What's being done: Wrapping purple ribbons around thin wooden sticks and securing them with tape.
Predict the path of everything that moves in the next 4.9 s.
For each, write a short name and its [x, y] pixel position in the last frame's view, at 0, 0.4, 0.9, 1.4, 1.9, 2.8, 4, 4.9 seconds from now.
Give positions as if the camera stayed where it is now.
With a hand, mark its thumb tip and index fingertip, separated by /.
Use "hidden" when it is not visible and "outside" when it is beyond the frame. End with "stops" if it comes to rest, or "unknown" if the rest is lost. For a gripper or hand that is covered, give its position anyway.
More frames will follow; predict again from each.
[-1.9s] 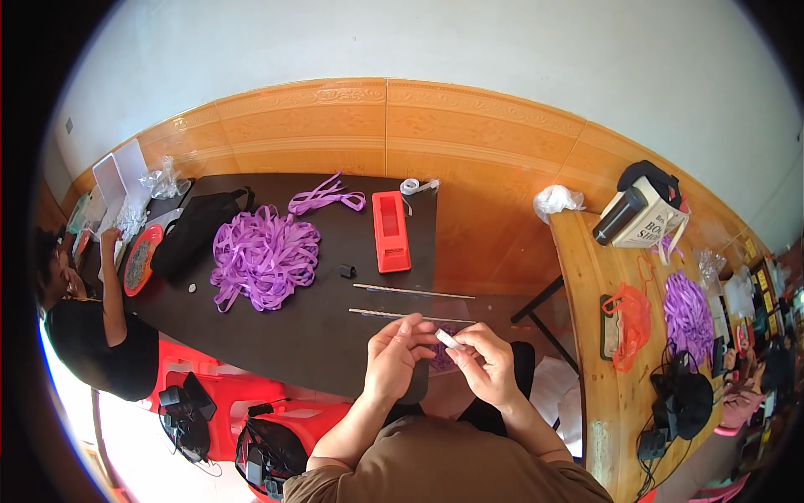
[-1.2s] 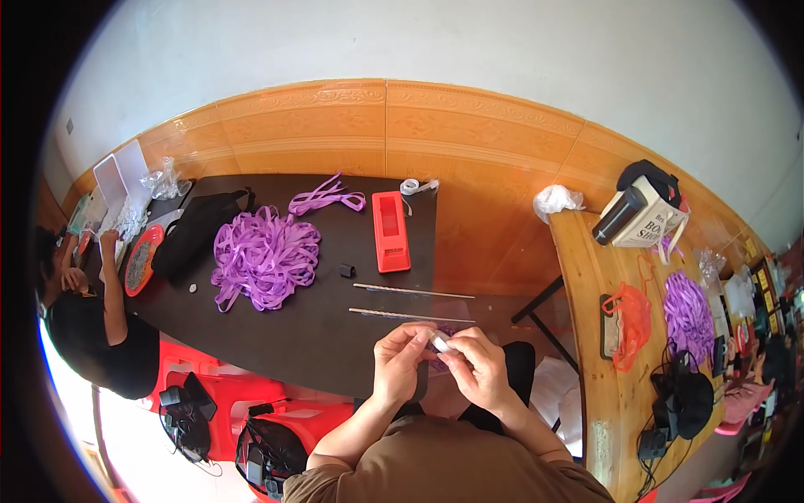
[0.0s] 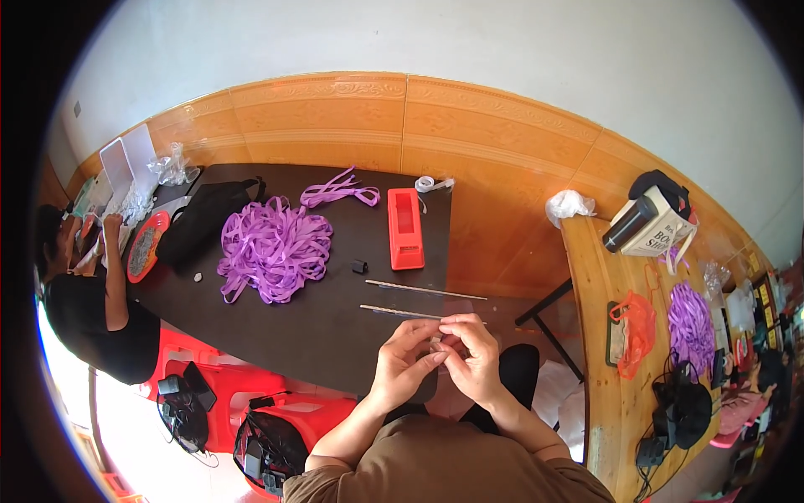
small roll of clear tape: [437, 345] [435, 343] [434, 342] [434, 343] [441, 340] [439, 323] [443, 324] [436, 317]
black tape dispenser spool: [359, 267] [359, 267] [359, 267] [359, 267] [359, 267] [426, 323] [436, 327] [430, 319]
left hand: [441, 355]/[442, 328] [436, 360]/[438, 324] [434, 356]/[430, 319] [436, 359]/[434, 323] [359, 284]/[362, 257] [426, 334]/[425, 320] [435, 340]/[435, 326] [427, 330]/[426, 317]
right hand: [444, 344]/[444, 330] [439, 344]/[442, 333] [443, 344]/[445, 342] [447, 336]/[448, 336] [453, 331]/[452, 331] [446, 311]/[445, 311] [449, 317]/[454, 314] [440, 330]/[446, 309]

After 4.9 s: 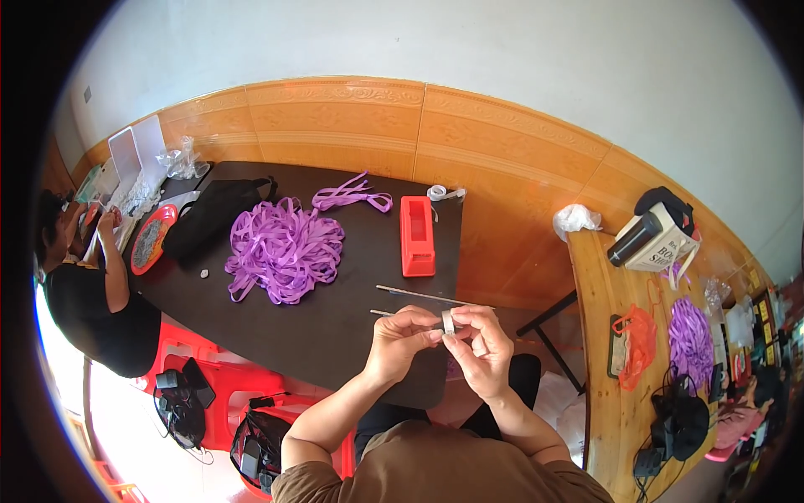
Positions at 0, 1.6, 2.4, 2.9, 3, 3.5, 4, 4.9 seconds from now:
small roll of clear tape: [447, 324] [443, 283] [419, 216] stops
black tape dispenser spool: [442, 326] [441, 282] [420, 214] [418, 217] stops
left hand: [438, 336]/[437, 324] [433, 281]/[437, 274] [406, 210]/[407, 205] [407, 218]/[407, 213] [406, 218]/[407, 213] [405, 215]/[407, 211] [409, 226]/[410, 214] [411, 239]/[409, 202]
right hand: [451, 337]/[459, 317] [447, 300]/[448, 262] [420, 230]/[416, 204] [417, 231]/[417, 204] [417, 233]/[417, 205] [421, 231]/[423, 203] [431, 226]/[426, 215] [423, 234]/[427, 215]

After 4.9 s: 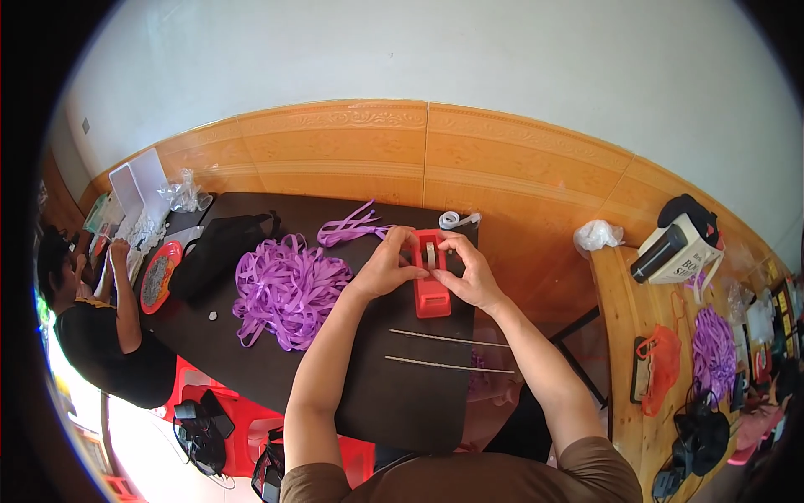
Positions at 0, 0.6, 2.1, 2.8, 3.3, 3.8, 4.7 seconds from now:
left hand: [424, 275]/[420, 235] [426, 275]/[423, 228] [427, 275]/[435, 240] stops
right hand: [436, 271]/[440, 250] [438, 258]/[440, 258] [441, 318]/[444, 317] [441, 311]/[446, 298] [445, 316]/[441, 310] stops

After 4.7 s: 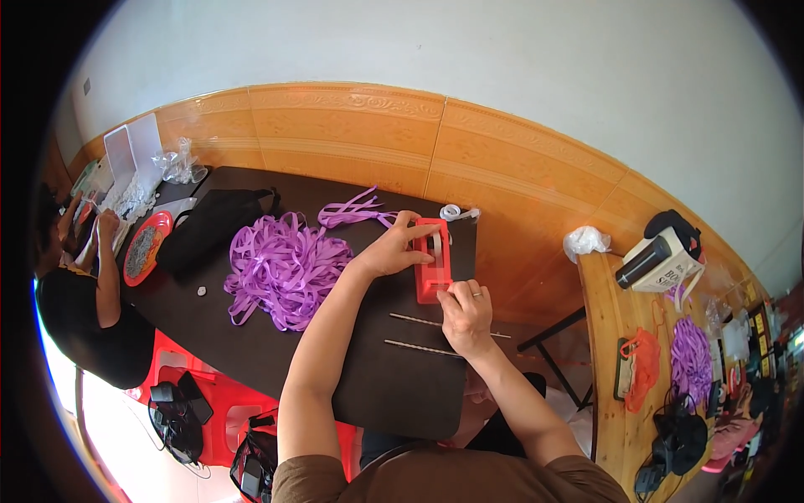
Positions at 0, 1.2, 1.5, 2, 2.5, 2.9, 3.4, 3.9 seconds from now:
right hand: [444, 303]/[444, 299] [460, 220]/[459, 216] [460, 219]/[459, 215] [464, 224]/[463, 223] [461, 237]/[460, 228] [466, 234]/[468, 228] [446, 275]/[443, 271] [444, 274]/[439, 268]

